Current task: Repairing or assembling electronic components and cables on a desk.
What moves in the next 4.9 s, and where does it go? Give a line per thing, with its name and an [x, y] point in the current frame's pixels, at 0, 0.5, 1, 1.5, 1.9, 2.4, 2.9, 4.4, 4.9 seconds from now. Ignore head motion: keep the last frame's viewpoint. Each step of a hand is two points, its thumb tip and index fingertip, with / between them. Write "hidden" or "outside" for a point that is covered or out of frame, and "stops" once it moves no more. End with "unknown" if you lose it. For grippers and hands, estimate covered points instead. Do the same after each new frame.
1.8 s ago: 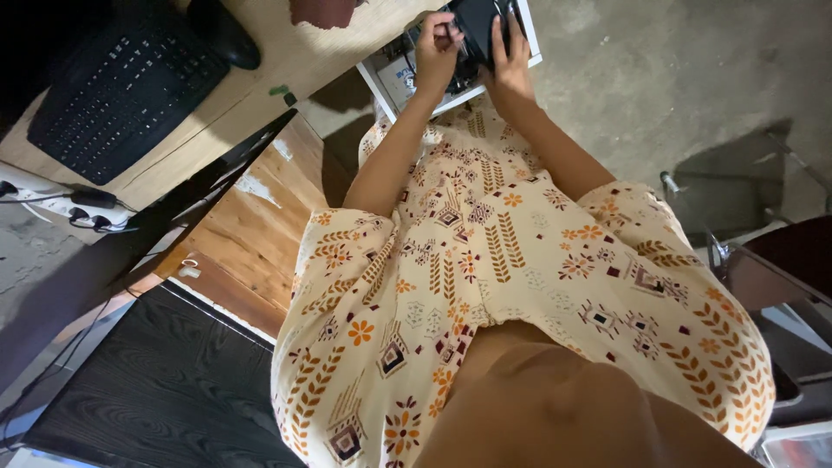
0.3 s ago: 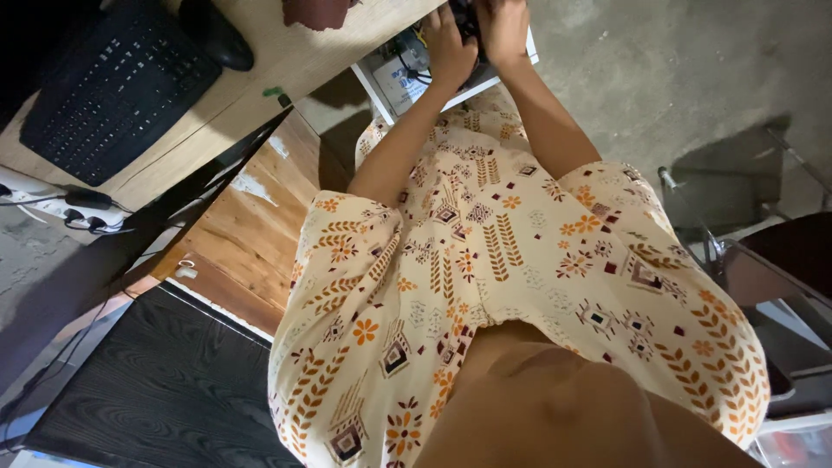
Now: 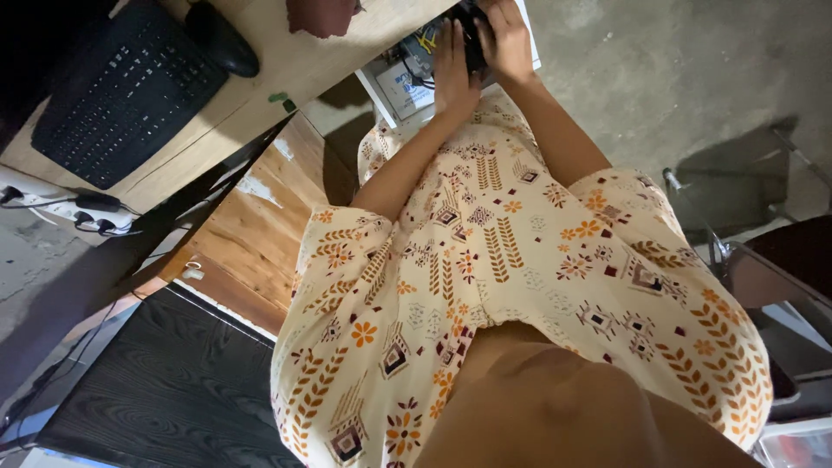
left hand: [476, 71]/[453, 21] [472, 62]/[454, 18] [470, 73]/[459, 26] [477, 78]/[469, 27] [475, 77]/[464, 28] [473, 77]/[460, 28] [444, 103]/[432, 65] [318, 98]/[323, 66] [326, 79]/[316, 29]
right hand: [479, 21]/[477, 9] [495, 50]/[495, 22] [487, 16]/[496, 15] [509, 5]/outside outside [513, 17]/outside [482, 1]/outside [352, 98]/[355, 86] [378, 54]/[379, 36]

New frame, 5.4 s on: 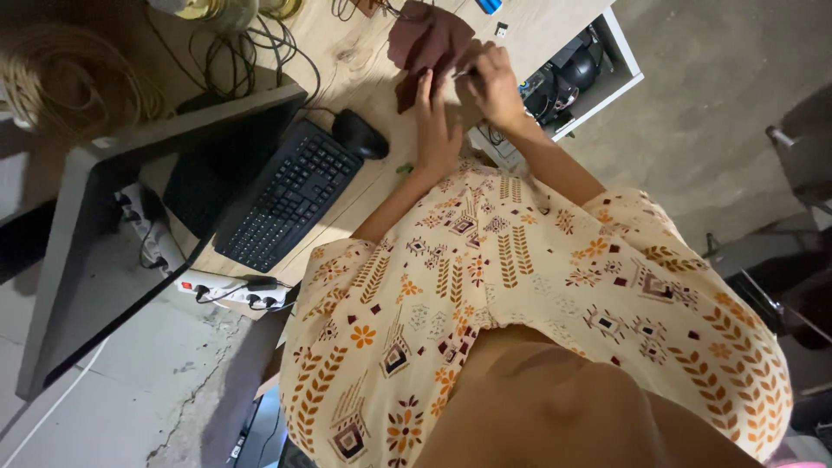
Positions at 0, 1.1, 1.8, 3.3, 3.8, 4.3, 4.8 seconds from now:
blue lighter: [489, 4] [489, 4] [489, 4] [446, 20] [481, 66] [510, 62] [504, 64]
clear plastic packet with red strip: hidden outside outside outside [543, 62] [537, 31] hidden
small USB dongle: [501, 30] [568, 78] [578, 69] hidden hidden hidden hidden
left hand: [458, 111]/[442, 75] [508, 113]/[520, 78] [532, 106]/[537, 67] [463, 53]/[458, 40] [487, 86]/[478, 67] [509, 78]/[501, 64] [507, 80]/[494, 63]
right hand: [469, 73]/[468, 61] [565, 77]/[571, 74] [566, 64]/[569, 50] [485, 5]/outside [549, 73]/[569, 65] [547, 27]/[567, 12] [528, 47]/[523, 15]

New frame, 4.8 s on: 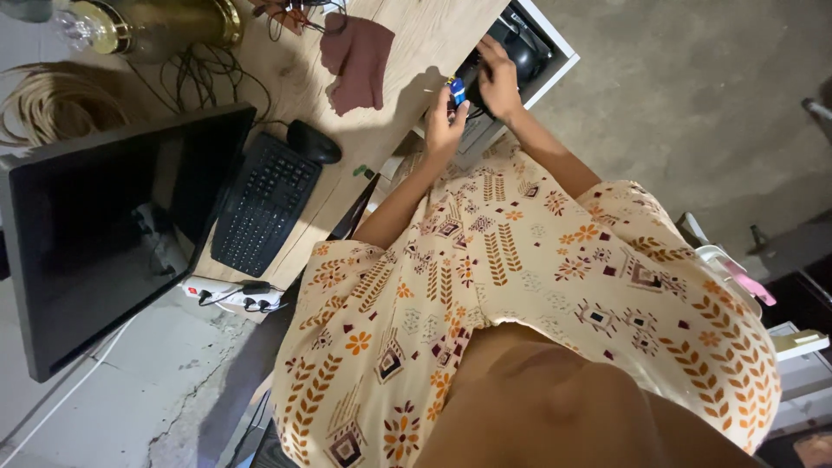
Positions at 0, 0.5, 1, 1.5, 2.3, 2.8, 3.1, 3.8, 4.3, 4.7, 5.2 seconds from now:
blue lighter: [456, 91] [508, 85] [530, 37] [462, 44] stops
maroon cloth: [358, 61] [358, 61] [358, 61] [358, 61] [349, 63] [345, 105] [289, 110] stops
black power adapter with cable: [278, 16] [278, 16] [278, 16] [278, 16] [278, 16] [278, 16] [278, 16] [309, 65] [290, 100] [296, 120] [366, 116]
small white charger: [314, 26] [314, 26] [314, 26] [314, 26] [314, 26] [314, 26] [308, 46] [327, 91] [360, 113] [401, 80] [415, 53]
left hand: [468, 102]/[454, 86] [504, 99]/[494, 69] [519, 92]/[519, 53] [514, 84]/[520, 46] [354, 93]/[341, 70] [339, 99]/[327, 75] [344, 99]/[336, 70] [343, 88]/[322, 41] [340, 109]/[307, 75] [349, 136]/[309, 100] [407, 128]/[373, 97]
right hand: [485, 68]/[474, 38] [515, 80]/[517, 68] [539, 50]/[547, 45] [547, 43]/[544, 25] [399, 103]/[379, 94] [372, 58]/[356, 21] [369, 76]/[353, 38] [378, 90]/[380, 85] [410, 110]/[405, 102] [436, 86]/[437, 82] [453, 49]/[447, 43]

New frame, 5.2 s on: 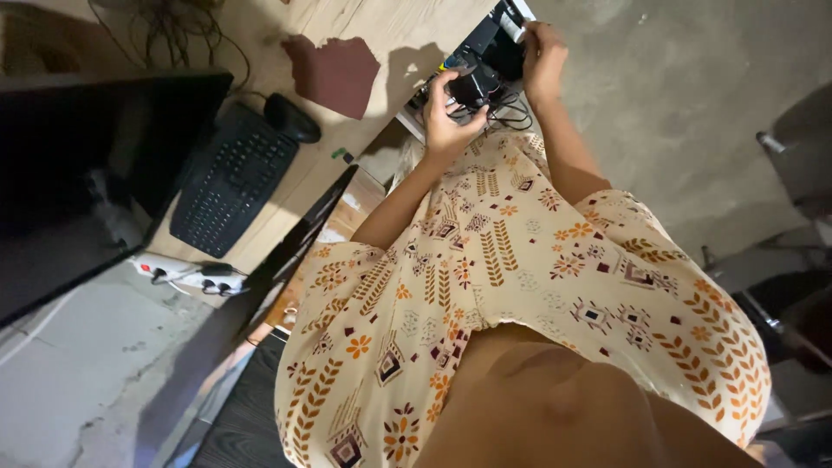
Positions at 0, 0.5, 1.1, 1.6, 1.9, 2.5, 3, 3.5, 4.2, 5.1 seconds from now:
black power adapter with cable: [472, 88] [521, 80] [514, 81] [506, 84] [496, 70] [433, 83] [407, 91] [414, 83] [417, 79] [437, 74]
left hand: [485, 108]/[457, 71] [512, 99]/[485, 72] [504, 103]/[482, 70] [499, 122]/[478, 76] [488, 126]/[452, 80] [420, 116]/[416, 102] [420, 106]/[413, 88] [411, 109]/[414, 85] [415, 126]/[420, 91] [439, 126]/[436, 98]
right hand: [531, 32]/[527, 25] [536, 26]/[535, 22] [542, 64]/[536, 45] [491, 98]/[493, 79] [497, 81]/[503, 62] [449, 87]/[461, 64] [465, 108]/[458, 98] [438, 111]/[458, 92] [442, 102]/[440, 106] [449, 101]/[443, 83]

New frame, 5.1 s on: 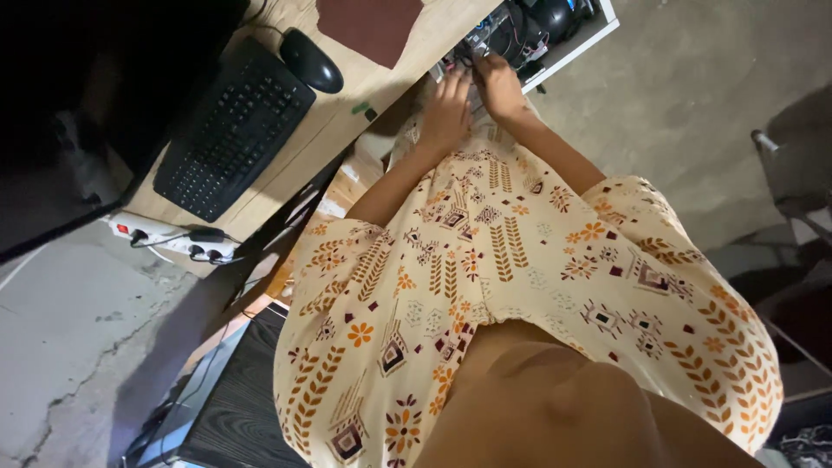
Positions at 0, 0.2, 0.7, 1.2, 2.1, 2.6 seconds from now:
white desk drawer: [525, 44] [525, 44] [525, 44] [525, 44] outside [546, 10]
black power adapter with cable: [499, 44] [539, 9] stops
left hand: [465, 104]/[465, 72] [462, 103]/[459, 68] [496, 95]/[482, 53] [487, 97]/[483, 50] [475, 68]/[472, 17] [496, 77]/[474, 24]
right hand: [478, 77]/[474, 56] [492, 91]/[488, 52] [529, 61]/[522, 42] [569, 39]/[561, 35] [569, 6]/outside [551, 22]/outside

